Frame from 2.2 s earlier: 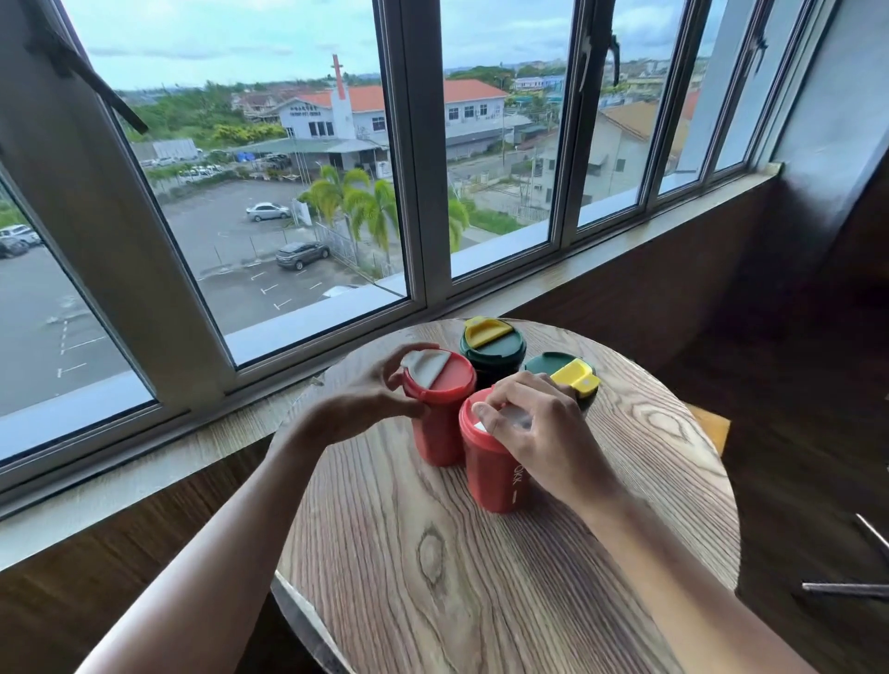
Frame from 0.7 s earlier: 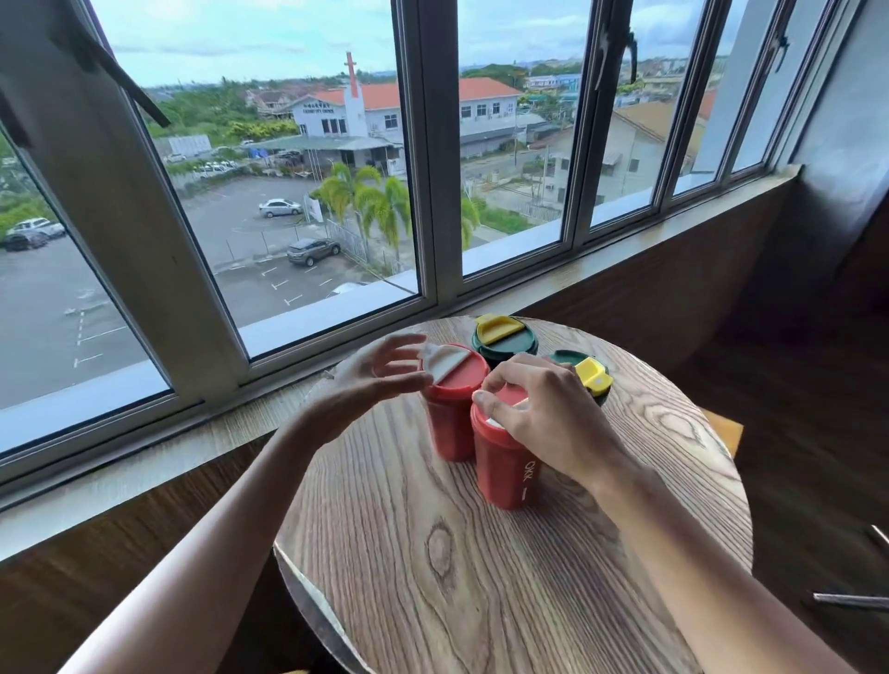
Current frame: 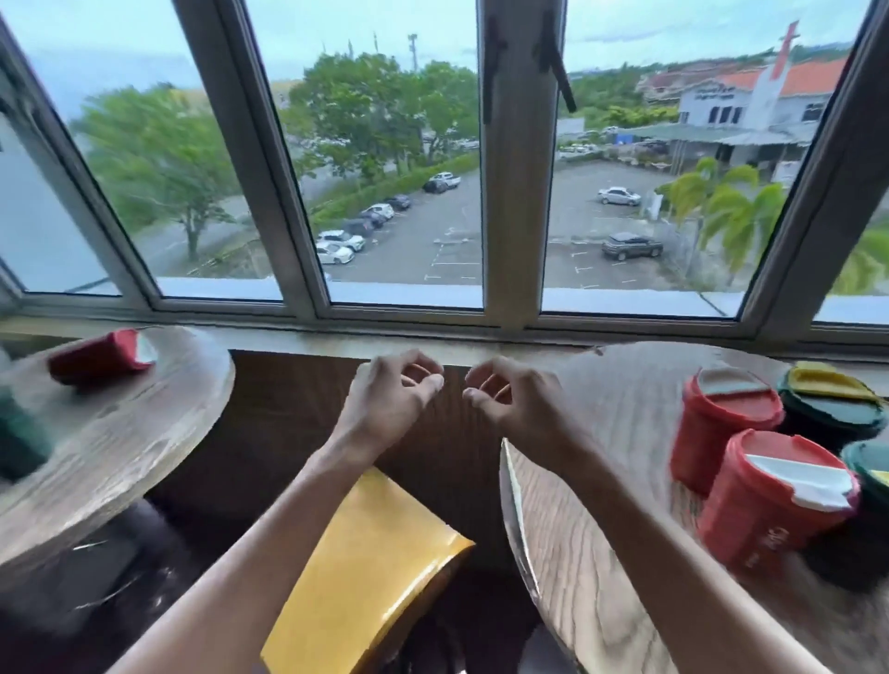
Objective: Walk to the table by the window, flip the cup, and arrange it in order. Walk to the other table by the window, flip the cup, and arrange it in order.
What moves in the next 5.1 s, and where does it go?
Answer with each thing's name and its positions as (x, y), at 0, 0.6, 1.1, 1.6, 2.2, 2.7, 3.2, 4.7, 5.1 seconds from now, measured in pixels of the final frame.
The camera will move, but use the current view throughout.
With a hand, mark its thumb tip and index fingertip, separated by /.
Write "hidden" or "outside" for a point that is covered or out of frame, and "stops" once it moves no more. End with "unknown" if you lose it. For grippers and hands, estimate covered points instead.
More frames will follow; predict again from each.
green cup with yellow lid flap: (17, 436) (17, 436) (17, 436) (17, 436) (9, 437) (11, 435) (4, 434) outside outside
left hand: (439, 376)/(442, 374) (10, 528)/(16, 523) outside outside outside outside outside outside outside
right hand: (466, 394)/(468, 389) (46, 528)/(54, 514) outside outside outside outside outside outside outside

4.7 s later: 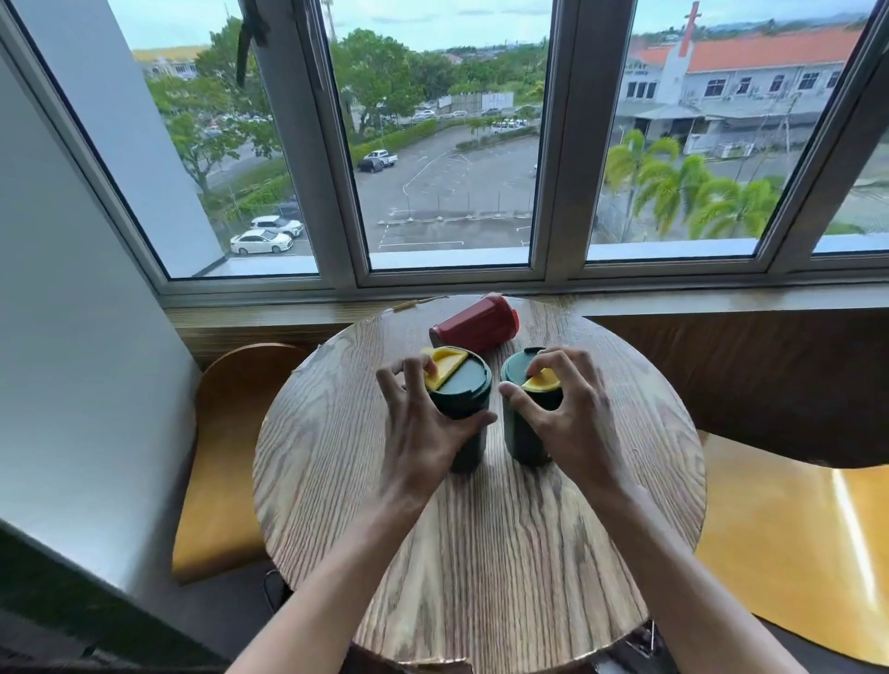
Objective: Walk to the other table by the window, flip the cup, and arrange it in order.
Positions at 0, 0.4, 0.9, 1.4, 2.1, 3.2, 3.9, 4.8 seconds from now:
green cup with yellow lid flap: (458, 406) (461, 408) (463, 409) (465, 402) (454, 405) (449, 406) (454, 404) (481, 376)
left hand: (496, 414)/(435, 364) (470, 422)/(448, 375) (464, 421)/(448, 376) (502, 400)/(454, 366) (473, 408)/(449, 368) (473, 405)/(446, 366) (464, 367)/(443, 353) (529, 349)/(501, 337)
right hand: (502, 391)/(527, 374) (519, 399)/(529, 377) (526, 418)/(530, 378) (518, 414)/(525, 374) (507, 414)/(524, 365) (502, 415)/(522, 366) (566, 332)/(559, 326) (510, 344)/(485, 300)

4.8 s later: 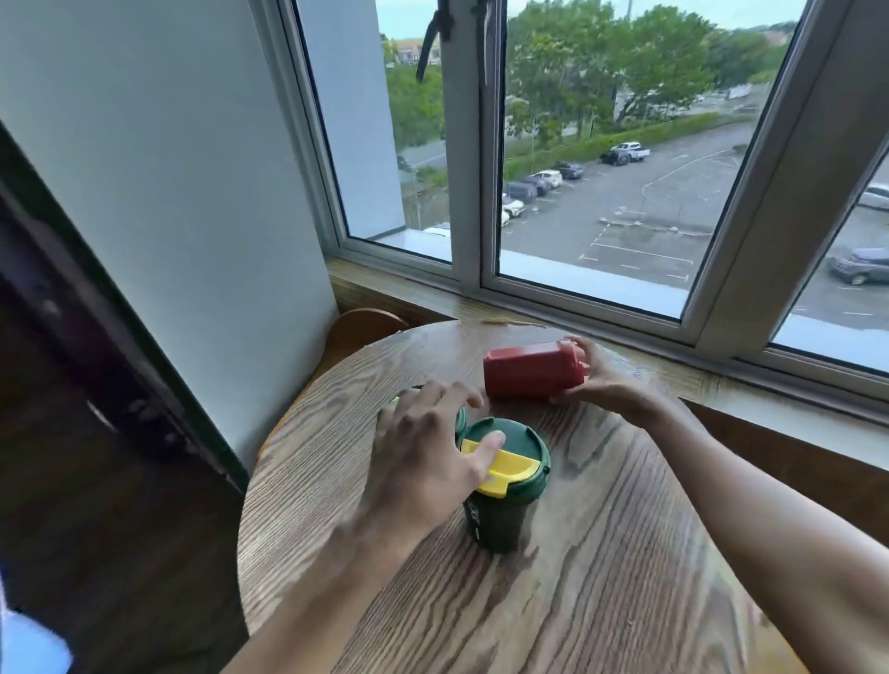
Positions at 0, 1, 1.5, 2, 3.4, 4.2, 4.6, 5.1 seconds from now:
red cup with grey lid flap: (535, 371) (495, 384) (483, 387) (481, 385) (495, 390) stops
left hand: (504, 430)/(485, 401) (478, 434)/(450, 400) (439, 423)/(431, 401) (440, 444)/(422, 408) (440, 460)/(422, 404) (444, 461)/(417, 396) (449, 463)/(399, 384) (431, 476)/(403, 389)
right hand: (563, 408)/(563, 346) (513, 419)/(466, 349) (521, 417)/(467, 364) (502, 411)/(475, 346) (521, 431)/(486, 386) (532, 436)/(490, 389) (531, 441)/(491, 386) (532, 436)/(498, 377)

